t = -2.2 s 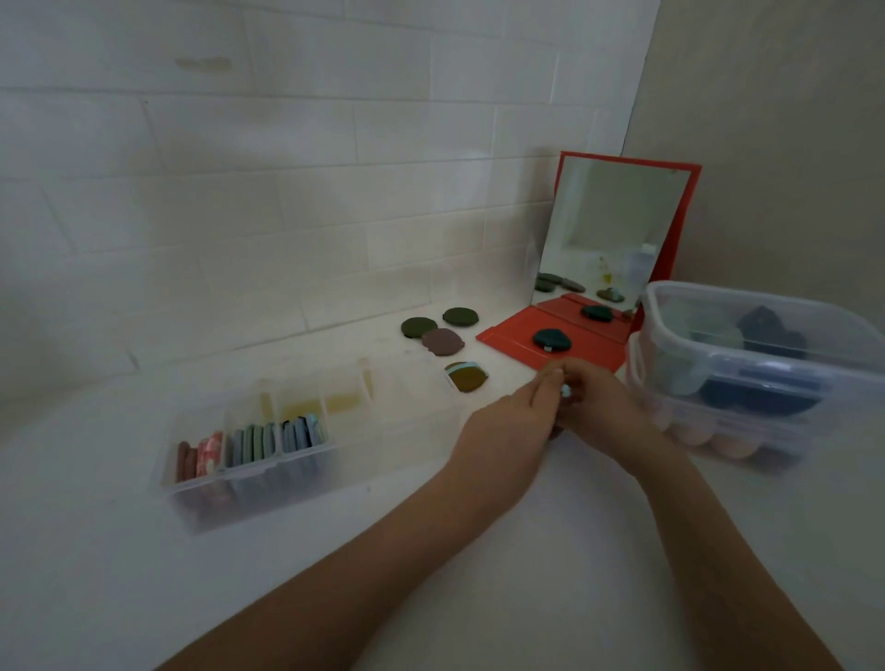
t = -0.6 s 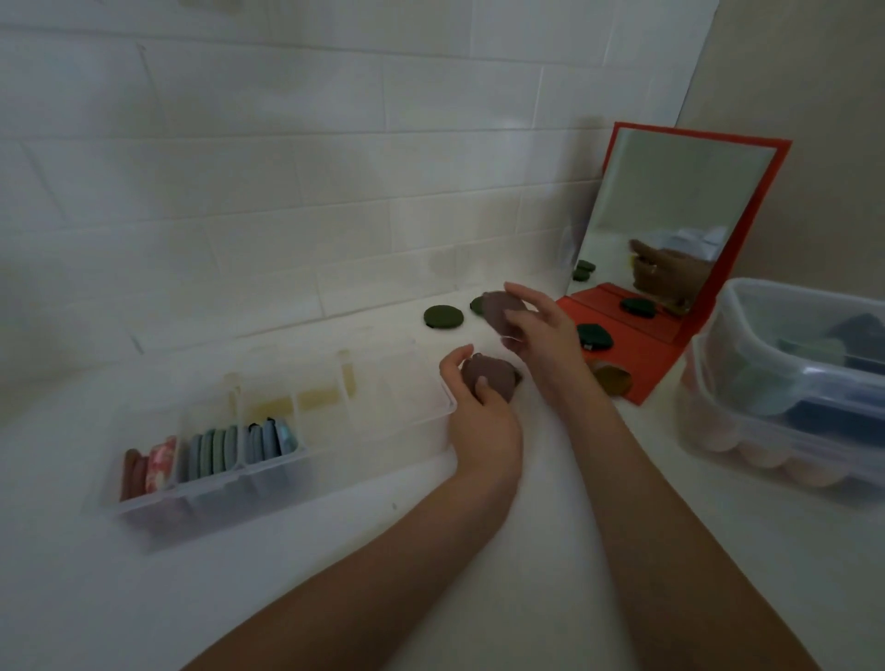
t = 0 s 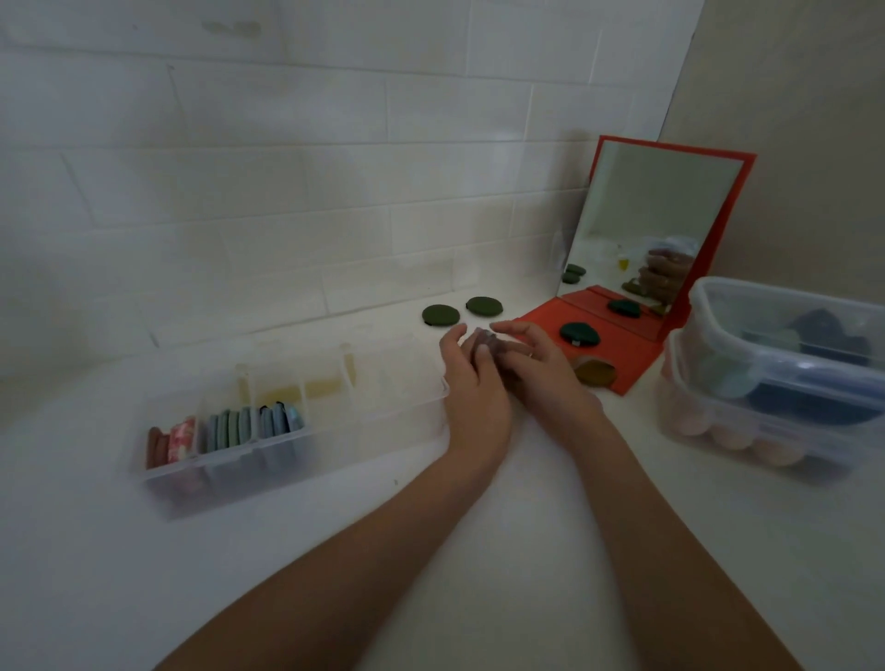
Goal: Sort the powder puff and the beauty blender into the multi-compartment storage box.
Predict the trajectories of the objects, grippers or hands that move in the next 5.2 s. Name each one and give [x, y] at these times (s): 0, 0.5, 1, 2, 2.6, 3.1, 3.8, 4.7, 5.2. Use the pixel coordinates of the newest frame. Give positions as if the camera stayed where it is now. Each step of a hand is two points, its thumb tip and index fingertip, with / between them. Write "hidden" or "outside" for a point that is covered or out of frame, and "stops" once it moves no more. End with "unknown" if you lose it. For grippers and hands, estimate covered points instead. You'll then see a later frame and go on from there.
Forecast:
clear multi-compartment storage box: [295, 423] [285, 435] [390, 446] [404, 443] stops
brown powder puff: [503, 349] [503, 355] [516, 329] [420, 344] [406, 432] stops
brown powder puff: [478, 347] hidden hidden [384, 307] [381, 333] [379, 332] [395, 335] [422, 428] [421, 429]
left hand: [477, 345]/[469, 320] [455, 357]/[430, 350] [540, 451]/[534, 377] [386, 271]/[414, 282] [384, 334]/[414, 316] [389, 339]/[418, 301] [389, 287]/[414, 312] [409, 353]/[415, 326] [406, 323]/[418, 319]
right hand: [493, 356]/[489, 330] [507, 339]/[494, 322] [519, 320]/[501, 293] [439, 338]/[448, 321] [407, 427]/[397, 424] [406, 404]/[414, 385] [400, 335]/[402, 308] [420, 422]/[405, 401] [419, 413]/[415, 397]

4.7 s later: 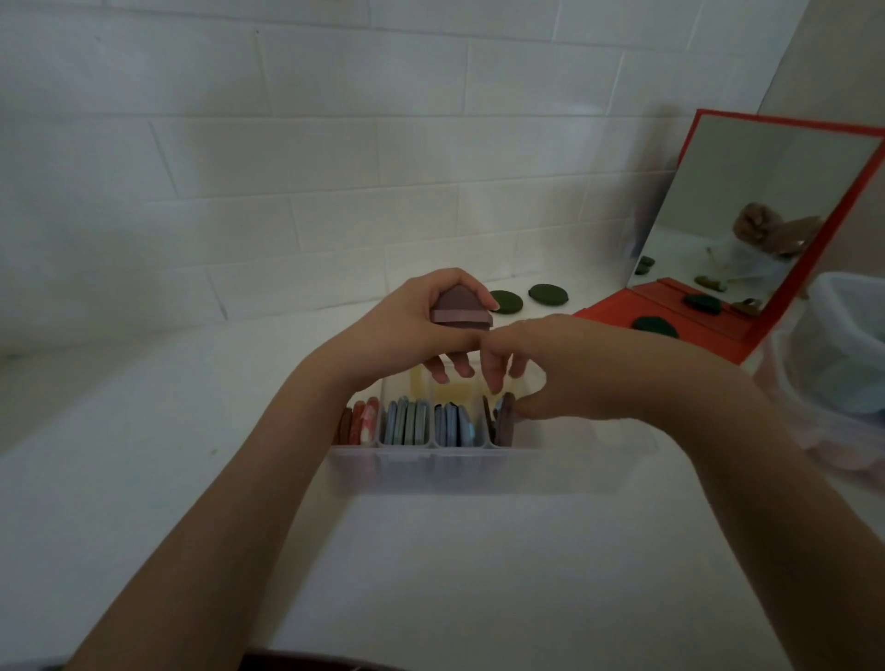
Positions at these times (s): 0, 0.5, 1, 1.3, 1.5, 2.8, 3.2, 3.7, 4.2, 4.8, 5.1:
brown powder puff: [505, 419] [504, 421] [513, 419] [513, 419] [513, 419] [503, 419] [480, 393] stops
brown powder puff: [460, 309] [462, 315] [497, 331] [523, 326] [526, 326] [522, 411] [521, 427] [521, 422] [488, 391] stops
lilac powder puff: [657, 411] [657, 411] [657, 411] [657, 411] [657, 411] [657, 411] [657, 411] [657, 411] [657, 411] [657, 411] [643, 397]
left hand: [488, 339]/[495, 311] [488, 307]/[498, 303] [500, 338]/[529, 311] [508, 298]/[497, 340] [538, 347]/[533, 389] [519, 374]/[526, 397] [495, 353]/[509, 372] [484, 373]/[512, 389] [482, 375]/[515, 393] [497, 346]/[522, 363] [651, 467]/[661, 405]
right hand: [498, 412]/[482, 389] [497, 403]/[496, 386] [487, 329]/[503, 304] [534, 323]/[535, 303] [535, 324]/[534, 307] [513, 376]/[498, 401] [504, 405]/[485, 415] [505, 387]/[488, 396] [536, 356]/[516, 364] [621, 389]/[612, 376] [623, 397]/[616, 390]

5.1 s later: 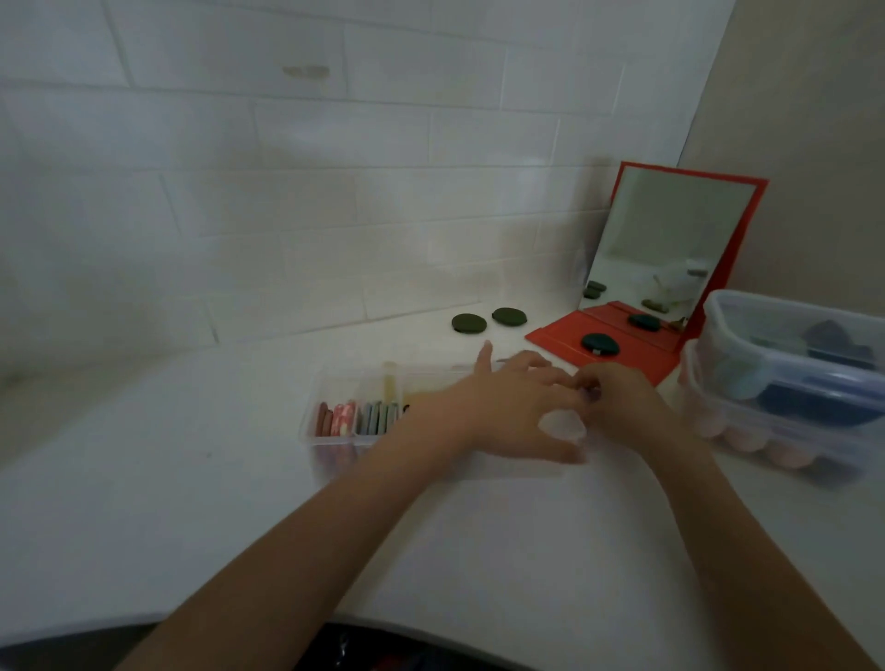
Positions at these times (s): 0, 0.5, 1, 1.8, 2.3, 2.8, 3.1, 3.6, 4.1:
clear multi-compartment storage box: [442, 422] [410, 420] [372, 412] stops
lilac powder puff: [576, 391] [558, 374] [554, 368] [548, 358] [567, 362] [549, 364] [541, 360] stops
mustard powder puff: hidden hidden [598, 377] [590, 366] [581, 392] [573, 386] [569, 376] stops
left hand: [582, 449]/[592, 401] [562, 395]/[539, 338] [600, 458]/[565, 428] [558, 362]/[556, 361] [563, 370]/[572, 368] [546, 375]/[559, 359] [543, 379]/[544, 355] [547, 382]/[542, 364] [540, 385]/[529, 363]
right hand: [570, 400]/[564, 394] [569, 367]/[564, 350] [591, 375]/[592, 354] [605, 352]/[593, 344] [576, 374]/[570, 364] [583, 349]/[568, 337] [563, 358]/[548, 337] [589, 357]/[599, 324] [577, 341]/[603, 336]

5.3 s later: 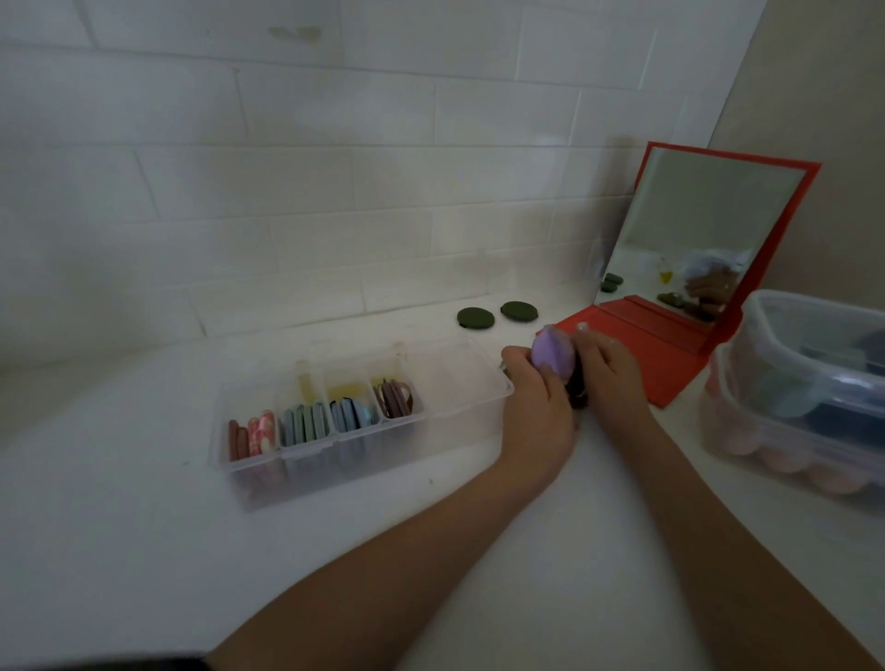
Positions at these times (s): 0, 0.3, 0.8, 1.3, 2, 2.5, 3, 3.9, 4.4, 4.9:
lilac powder puff: [553, 353] [562, 362] [581, 367] [570, 374] [594, 374] [609, 380] [592, 378] [536, 344] [371, 362] [348, 382]
dark teal puff with light blue strap: [577, 380] [573, 403] [571, 393] [560, 399] [561, 388] [576, 386] [578, 404] [567, 404] stops
left hand: [547, 364]/[547, 352] [559, 370]/[554, 363] [553, 364]/[578, 373] [551, 378]/[556, 351] [600, 424]/[595, 427] [597, 428]/[586, 371] [574, 432]/[565, 371] [386, 311]/[420, 323] [339, 396]/[365, 417] [316, 374]/[349, 418]
right hand: [573, 327]/[562, 363] [577, 342]/[555, 353] [591, 379]/[570, 366] [590, 379]/[576, 345] [618, 387]/[621, 346] [627, 383]/[628, 347] [605, 370]/[591, 345] [550, 337]/[559, 329] [382, 336]/[401, 342] [352, 355]/[379, 383]

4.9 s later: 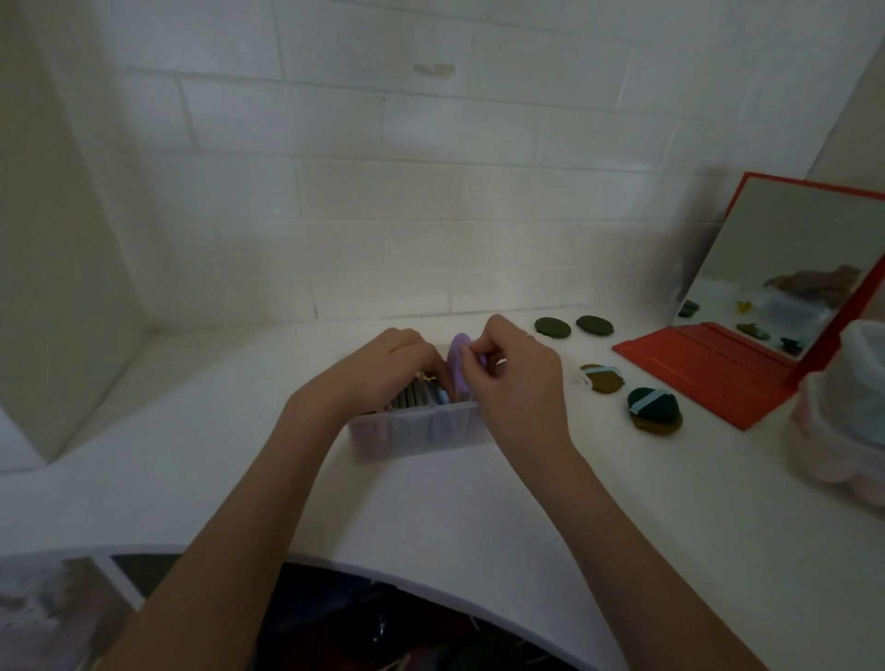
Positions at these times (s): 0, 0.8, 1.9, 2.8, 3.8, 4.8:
lilac powder puff: [459, 362] [455, 387] [462, 394] hidden hidden hidden
dark teal puff with light blue strap: [653, 404] [653, 404] [653, 404] [626, 401] [521, 301] [547, 321]
olive green powder puff: [552, 328] [552, 328] [552, 328] [552, 328] [552, 328] [525, 320]
olive green powder puff: [595, 325] [595, 325] [595, 325] [595, 325] [595, 325] [557, 304]
left hand: [432, 353]/[455, 394] [425, 351]/[452, 369] [429, 372]/[468, 385] [546, 343]/[562, 358] [513, 318]/[505, 317] [521, 289]/[541, 296]
right hand: [464, 340]/[486, 366] [473, 335]/[468, 371] [499, 330]/[480, 358] [612, 384]/[618, 376] [556, 320]/[576, 294] [555, 324]/[516, 299]

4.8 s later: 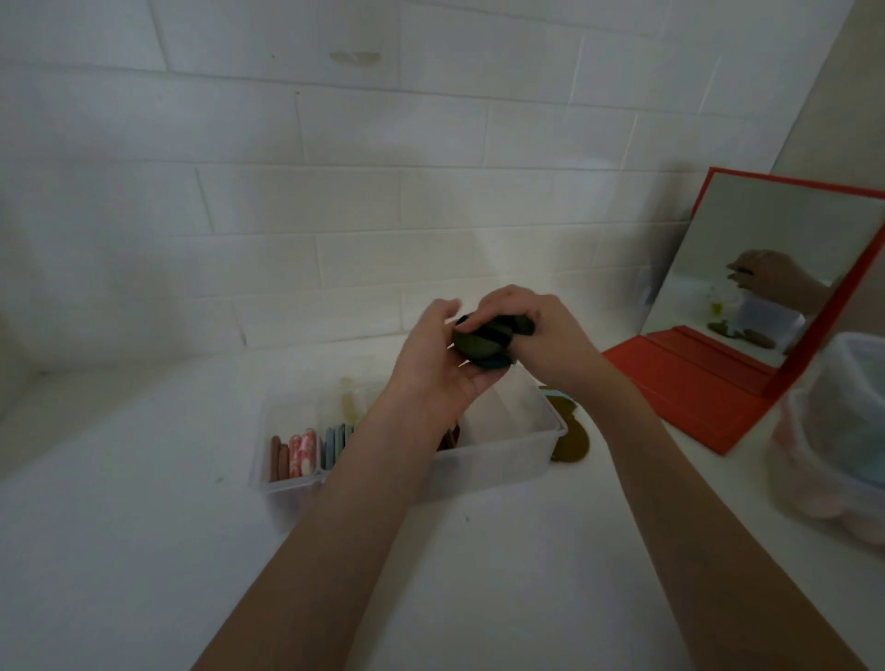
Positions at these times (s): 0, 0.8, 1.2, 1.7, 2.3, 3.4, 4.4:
dark teal puff with light blue strap: [488, 358] [429, 305] [413, 314] [415, 317] hidden [433, 325] [503, 346]
olive green powder puff: [477, 343] [453, 313] [439, 323] [444, 326] [453, 326] [477, 418] [475, 420]
olive green powder puff: [510, 325] [493, 328] [476, 398] [479, 414] [469, 420] stops
left hand: [468, 310]/[492, 316] [426, 294]/[448, 271] [420, 302]/[426, 287] [425, 305]/[431, 292] [431, 305]/[449, 294] [402, 300]/[426, 283] [441, 321]/[452, 336]
right hand: [511, 347]/[464, 321] [477, 306]/[493, 301] [460, 376]/[481, 363] [456, 392]/[470, 380] [466, 304]/[475, 316] [444, 371]/[460, 388] [485, 326]/[517, 329]

